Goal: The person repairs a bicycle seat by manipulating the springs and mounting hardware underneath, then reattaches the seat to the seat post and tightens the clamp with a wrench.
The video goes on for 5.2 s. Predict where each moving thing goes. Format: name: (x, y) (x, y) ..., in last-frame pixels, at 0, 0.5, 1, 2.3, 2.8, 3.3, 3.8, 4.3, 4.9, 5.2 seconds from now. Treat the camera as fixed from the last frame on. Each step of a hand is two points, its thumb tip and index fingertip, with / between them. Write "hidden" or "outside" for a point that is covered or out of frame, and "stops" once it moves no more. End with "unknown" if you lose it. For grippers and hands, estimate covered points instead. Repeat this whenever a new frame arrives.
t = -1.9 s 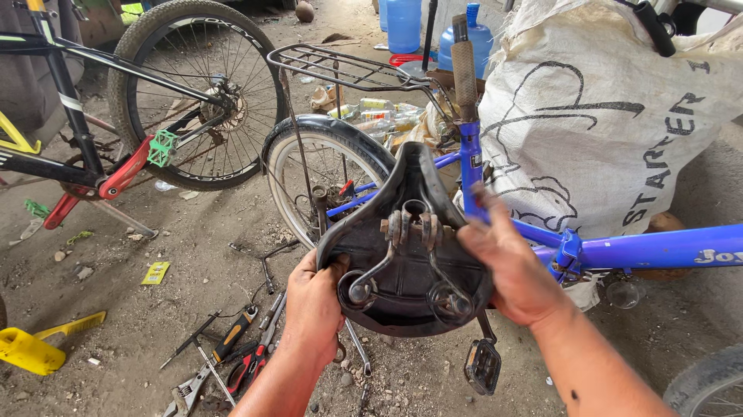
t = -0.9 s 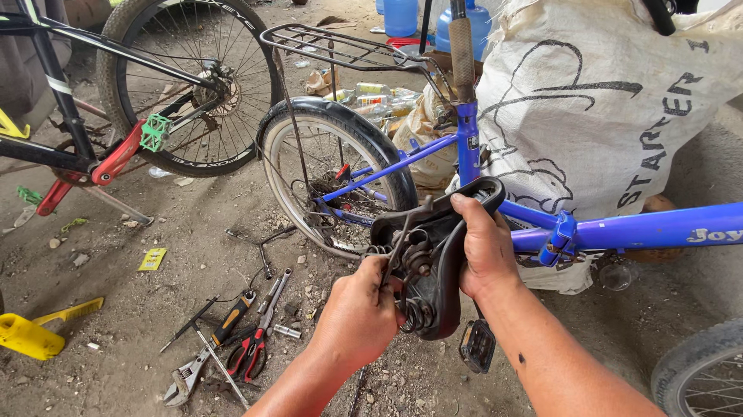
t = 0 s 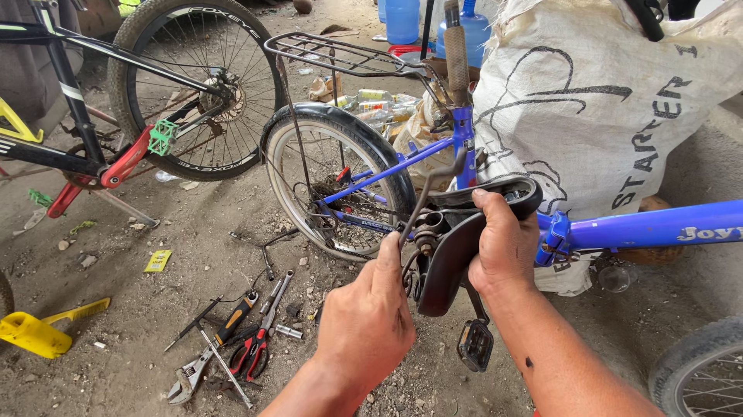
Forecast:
black bicycle saddle with springs: (455, 237) (453, 234) (441, 253) (405, 241) (408, 250) (408, 244) (427, 241) (430, 230) (455, 225) (453, 224)
bent metal socket wrench: (409, 228) (375, 243) (359, 243) (328, 252) (331, 255) (327, 252) (340, 242) (349, 252) (357, 251) (373, 258)
left hand: (397, 290)/(388, 238) (374, 274)/(374, 270) (360, 240)/(365, 263) (368, 243)/(352, 257) (375, 250)/(351, 260) (367, 247)/(348, 260) (367, 243)/(360, 254) (374, 250)/(366, 268) (332, 292)/(342, 254) (343, 291)/(353, 259)
right hand: (481, 195)/(494, 187) (485, 196)/(494, 185) (506, 185)/(475, 184) (411, 262)/(422, 220) (411, 270)/(426, 228) (413, 271)/(422, 214) (484, 191)/(436, 201) (472, 199)/(452, 191) (489, 197)/(494, 184) (486, 200)/(488, 187)

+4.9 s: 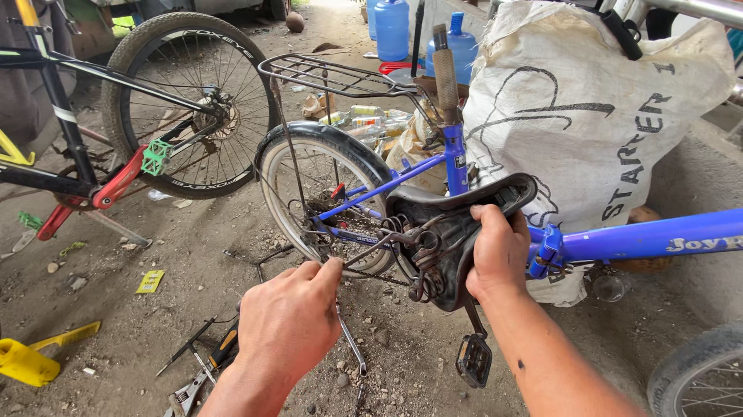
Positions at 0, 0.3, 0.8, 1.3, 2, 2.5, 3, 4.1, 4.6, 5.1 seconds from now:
black bicycle saddle with springs: (447, 235) (445, 235) (438, 231) (459, 234) (467, 233) (461, 236) (455, 235) (477, 233) (482, 242) (469, 247)
bent metal socket wrench: (351, 262) (367, 269) (397, 262) (411, 245) (414, 251) (400, 256) (390, 278) (416, 293) (405, 288) (367, 308)
left hand: (325, 304)/(336, 265) (337, 302)/(346, 270) (387, 304)/(379, 302) (383, 285)/(382, 288) (385, 295)/(397, 265) (389, 277)/(383, 274) (391, 285)/(385, 294) (411, 310)/(409, 329) (394, 316)/(381, 312) (361, 337)/(342, 344)
right hand: (479, 207)/(483, 195) (476, 211)/(478, 198) (463, 215)/(469, 203) (496, 203)/(505, 191) (513, 200)/(506, 194) (502, 201)/(493, 194) (495, 197)/(479, 188) (556, 167)/(518, 183) (545, 176)/(520, 183) (546, 177)/(518, 171)

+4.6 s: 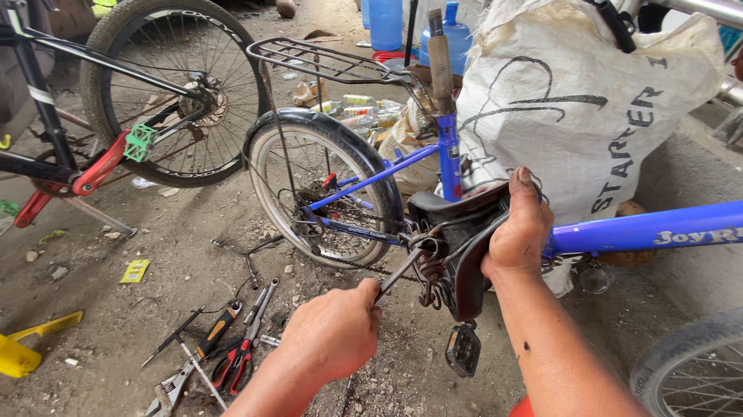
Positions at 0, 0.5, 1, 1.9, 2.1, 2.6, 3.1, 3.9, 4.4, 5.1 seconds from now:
black bicycle saddle with springs: (467, 237) (453, 242) (467, 241) (439, 255) (440, 249) (408, 256) (377, 254) (386, 254) (386, 260) (378, 259)
bent metal socket wrench: (389, 284) (350, 305) (366, 301) (324, 266) (340, 251) (316, 258) (288, 253) (298, 252) (300, 257) (292, 257)
left hand: (378, 312)/(364, 309) (344, 334)/(325, 342) (367, 328)/(354, 335) (351, 263)/(353, 282) (370, 252)/(366, 267) (361, 277)/(350, 272) (348, 273)/(323, 265) (353, 267)/(327, 265) (356, 274)/(328, 268) (356, 270)/(321, 268)
right hand: (529, 171)/(504, 178) (529, 172)/(503, 166) (536, 173)/(520, 169) (555, 174)/(494, 188) (551, 169)/(492, 171) (479, 181)/(496, 178) (387, 269)/(393, 245) (385, 280)/(399, 249) (391, 292)/(400, 250) (394, 288)/(401, 241)

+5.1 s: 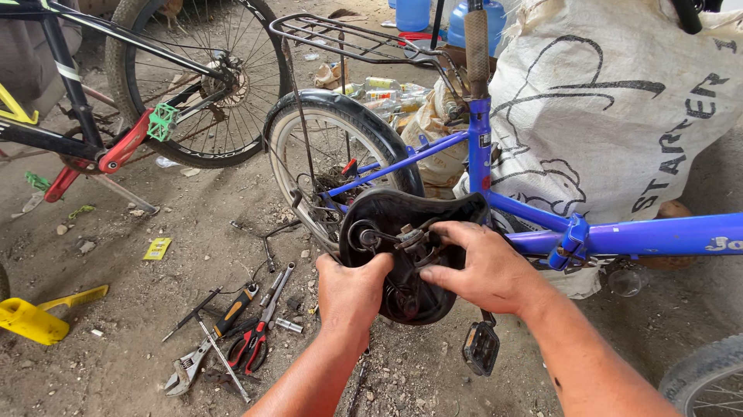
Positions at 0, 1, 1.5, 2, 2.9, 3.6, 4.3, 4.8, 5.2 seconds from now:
black bicycle saddle with springs: (409, 247) (407, 238) (402, 231) (408, 243) (397, 234) (400, 234) (404, 237) stops
bent metal socket wrench: (322, 241) (321, 245) (313, 243) (323, 244) (313, 255) (314, 254) (321, 253) (320, 251) (323, 247)
left hand: (387, 257)/(349, 253) (379, 251)/(352, 253) (379, 252)/(350, 251) (391, 260)/(348, 263) (373, 250)/(360, 256) (377, 250)/(376, 254) (383, 253)/(354, 259) stops
right hand: (425, 278)/(433, 229) (417, 270)/(445, 201) (417, 258)/(431, 218) (417, 248)/(437, 222) (416, 252)/(434, 203) (428, 252)/(439, 241) (419, 254)/(437, 209) (413, 257)/(433, 221) (410, 256)/(434, 219)

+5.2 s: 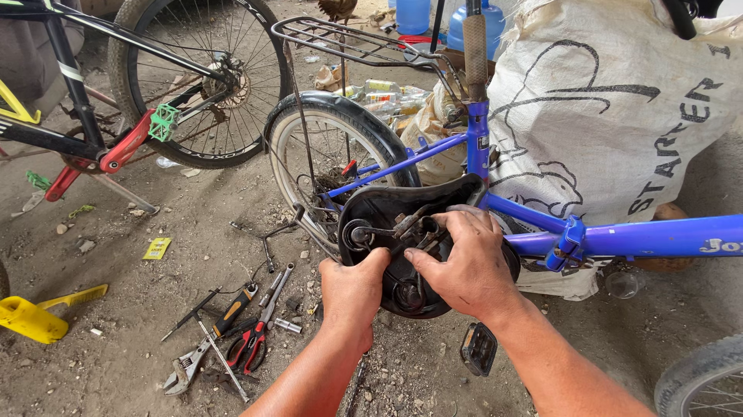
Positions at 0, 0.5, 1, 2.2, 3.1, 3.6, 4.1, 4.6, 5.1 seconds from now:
black bicycle saddle with springs: (409, 240) (408, 249) (412, 249) (493, 234) (508, 229) (513, 229) (517, 222) (519, 223) (517, 231)
bent metal socket wrench: (324, 247) (326, 253) (327, 250) (417, 275) (413, 277) (416, 282) (411, 247) (421, 247) (425, 262)
left hand: (384, 253)/(358, 258) (389, 263)/(352, 268) (385, 261)/(346, 267) (416, 309)/(405, 307) (394, 327)/(394, 323) (408, 336)/(401, 317) (401, 306)/(397, 291) (413, 305)/(409, 273) (415, 303)/(411, 291)
right hand: (411, 256)/(435, 219) (416, 264)/(428, 236) (407, 258)/(427, 239) (561, 169)/(528, 167) (592, 172)/(561, 169) (604, 171)/(574, 169) (612, 171)/(579, 168) (612, 170)/(583, 169) (604, 172)/(572, 173)

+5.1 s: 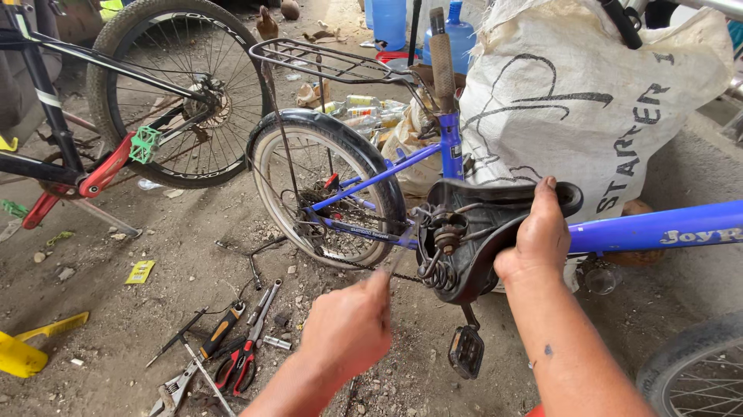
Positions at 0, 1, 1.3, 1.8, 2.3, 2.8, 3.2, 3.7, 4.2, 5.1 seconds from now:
black bicycle saddle with springs: (482, 232) (476, 233) (431, 257) (418, 264) (372, 248) (377, 253) (375, 256) (378, 259) stops
bent metal socket wrench: (395, 264) (351, 252) (334, 262) (332, 261) (292, 261) (295, 264) (295, 267) (295, 268) (297, 269) (292, 253)
left hand: (386, 304)/(382, 293) (359, 277)/(355, 285) (372, 259)/(364, 275) (381, 275)/(367, 281) (343, 254)/(342, 269) (357, 264)/(353, 274) (359, 269)/(341, 272) (361, 272)/(339, 273) (358, 272)/(340, 273) (351, 259)/(318, 258)
right hand: (553, 175)/(528, 176) (552, 176)/(519, 171) (508, 185)/(469, 179) (492, 184)/(454, 179) (373, 270)/(398, 220) (382, 269)/(402, 236) (380, 263)/(405, 239) (378, 267)/(401, 245) (381, 277)/(398, 243) (376, 285)/(370, 267)

